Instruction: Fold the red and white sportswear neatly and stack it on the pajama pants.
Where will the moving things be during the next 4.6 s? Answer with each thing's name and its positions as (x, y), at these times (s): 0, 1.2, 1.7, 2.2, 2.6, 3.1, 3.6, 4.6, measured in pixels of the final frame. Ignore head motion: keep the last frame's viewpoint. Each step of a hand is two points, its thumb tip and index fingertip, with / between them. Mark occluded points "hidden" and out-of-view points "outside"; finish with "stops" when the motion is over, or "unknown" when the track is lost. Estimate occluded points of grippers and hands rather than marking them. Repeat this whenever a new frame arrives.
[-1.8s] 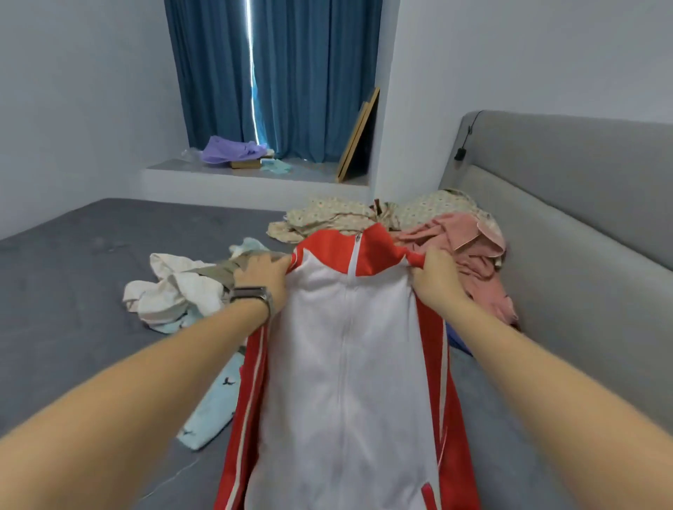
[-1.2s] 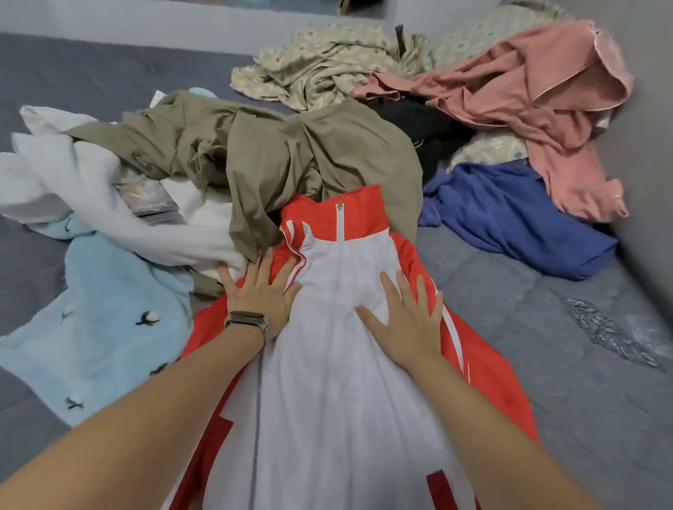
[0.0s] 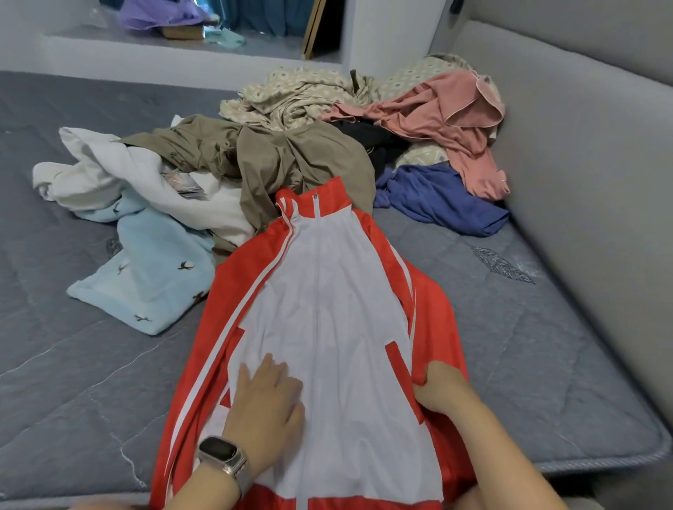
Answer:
red and white sports jacket: (319, 352) (303, 357) (303, 363) (303, 369) (309, 350) (336, 325) (343, 312) (344, 319)
left hand: (301, 391)/(305, 375) (321, 348)/(350, 360) (342, 404)/(343, 415) (343, 442)/(340, 432) (355, 331)/(343, 331) (367, 230)/(363, 233) (389, 223)/(374, 209) (404, 309)/(381, 322)
right hand: (415, 376)/(425, 385) (350, 445)/(345, 443) (341, 395)/(353, 369) (373, 425)/(385, 388) (370, 307)/(370, 307) (401, 259)/(404, 253) (408, 275)/(404, 259) (406, 297)/(405, 287)

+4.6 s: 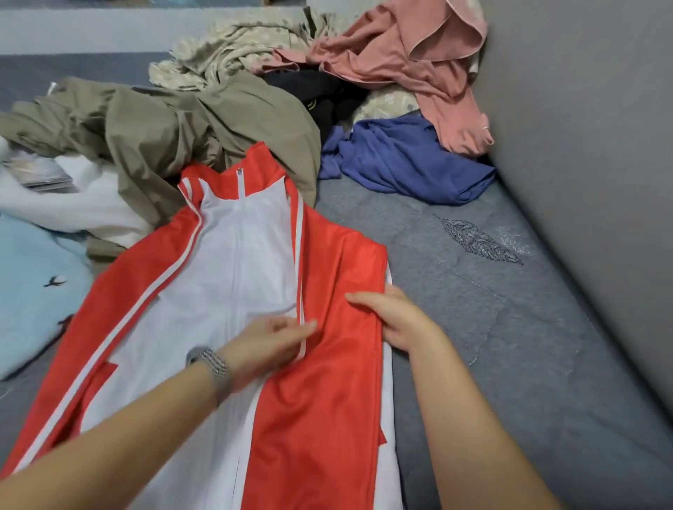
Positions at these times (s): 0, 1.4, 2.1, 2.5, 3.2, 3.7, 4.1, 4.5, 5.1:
red and white sports jacket: (247, 342) (173, 419) (183, 412) (197, 398) (205, 399) (176, 425) (148, 436) (202, 389) (199, 383)
left hand: (325, 324)/(297, 343) outside (31, 480)/(35, 442) (109, 397)/(130, 368) (103, 433)/(86, 432) outside (11, 468)/(58, 462) (94, 327)/(113, 315) (95, 312)/(67, 300)
right hand: (343, 300)/(342, 286) (188, 472)/(158, 440) (162, 427)/(144, 432) (153, 471)/(159, 453) (201, 423)/(169, 450) (136, 463)/(149, 451) (29, 473)/(59, 447) (144, 315)/(158, 312) (141, 330)/(184, 293)

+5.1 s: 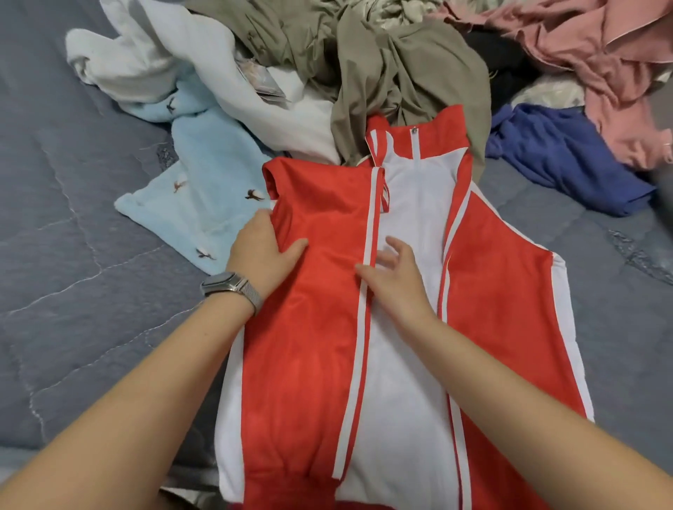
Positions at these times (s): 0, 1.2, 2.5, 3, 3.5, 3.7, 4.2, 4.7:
red and white sports jacket: (400, 326) (412, 356) (397, 272) (402, 272) (405, 275) (397, 282) (424, 249) (439, 322)
left hand: (304, 236)/(272, 217) (287, 418)/(259, 407) (369, 166)/(356, 169) (370, 147)/(390, 134) (366, 148)/(363, 145) (368, 187)/(349, 178) (361, 70)/(376, 63) (332, 327)/(329, 343)
right hand: (355, 265)/(383, 239) (521, 454)/(571, 459) (453, 174)/(460, 170) (461, 172)/(453, 152) (485, 186)/(475, 167) (459, 190)/(455, 193) (517, 107)/(532, 93) (534, 372)/(535, 359)

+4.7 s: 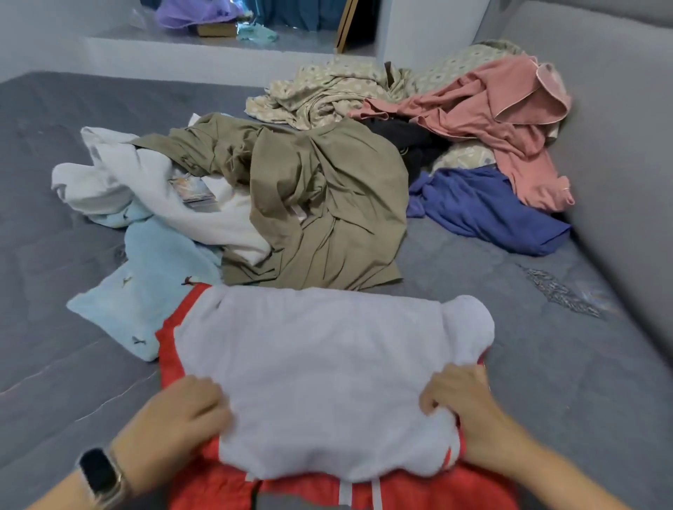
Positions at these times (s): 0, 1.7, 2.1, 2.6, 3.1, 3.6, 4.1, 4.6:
red and white sports jacket: (331, 384) (324, 443) (328, 438) (335, 427) (327, 437) (332, 424) (347, 421) (340, 425)
left hand: (221, 401)/(223, 416) outside/(432, 508) (434, 401)/(431, 405) (447, 484)/(465, 461) outside/(462, 504) outside/(478, 463) (202, 397)/(200, 407) (213, 433)/(194, 445)
right hand: (433, 424)/(428, 411) (460, 459)/(462, 435) (436, 371)/(430, 358) (442, 357)/(444, 365) (471, 333)/(476, 343) (472, 362)/(472, 374) (471, 363)/(477, 361) (459, 455)/(464, 451)

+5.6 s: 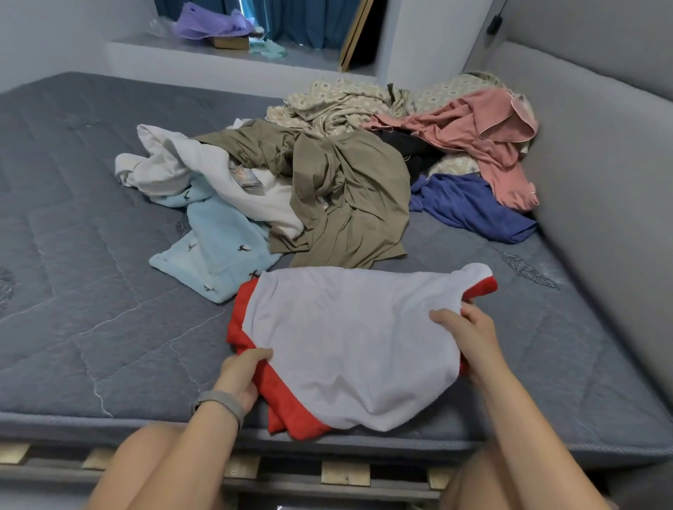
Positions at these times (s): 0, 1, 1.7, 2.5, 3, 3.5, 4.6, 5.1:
red and white sports jacket: (357, 345) (278, 338) (276, 348) (287, 344) (291, 349) (296, 368) hidden hidden
left hand: (274, 356)/(269, 347) (283, 368)/(269, 348) (223, 398)/(222, 407) (245, 268)/(250, 281) (270, 317)/(220, 334) (287, 374)/(282, 365) unknown
right hand: (428, 313)/(431, 309) (334, 376)/(342, 331) (329, 406)/(302, 371) (297, 323)/(338, 278) (338, 326)/(343, 337) (331, 363)/(332, 355) unknown

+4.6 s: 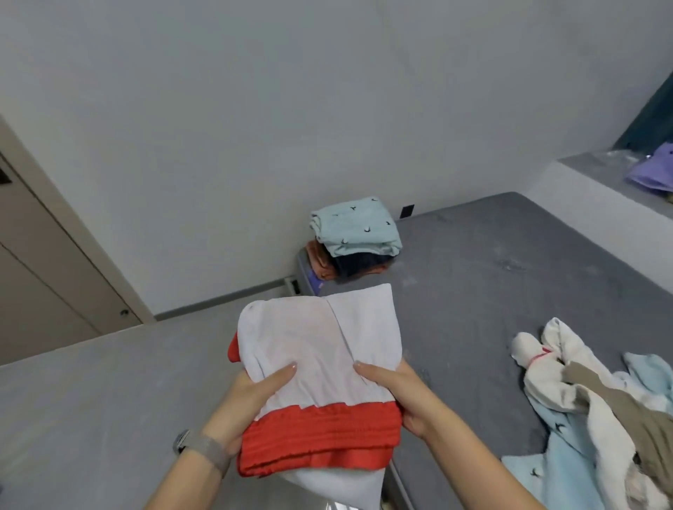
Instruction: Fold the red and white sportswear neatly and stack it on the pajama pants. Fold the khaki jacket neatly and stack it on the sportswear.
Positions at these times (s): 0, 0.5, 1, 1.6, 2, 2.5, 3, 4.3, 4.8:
red and white sports jacket: (321, 389) (369, 255) (358, 185) (358, 206) (359, 209) (362, 202) hidden hidden hidden
khaki jacket: (636, 421) (636, 421) (636, 421) (636, 421) (636, 421) (636, 421) (636, 421) outside outside
left hand: (300, 373)/(299, 355) (356, 240)/(349, 240) (356, 172)/(354, 181) (350, 208)/(343, 202) (350, 216)/(348, 205) (404, 240)/(411, 239) (489, 333)/(494, 329) (589, 365)/(599, 365) outside
right hand: (353, 373)/(357, 346) (389, 262)/(388, 261) (375, 191)/(385, 196) (364, 219)/(371, 227) (363, 220)/(369, 230) (423, 291)/(421, 289) (582, 413)/(624, 433) outside outside

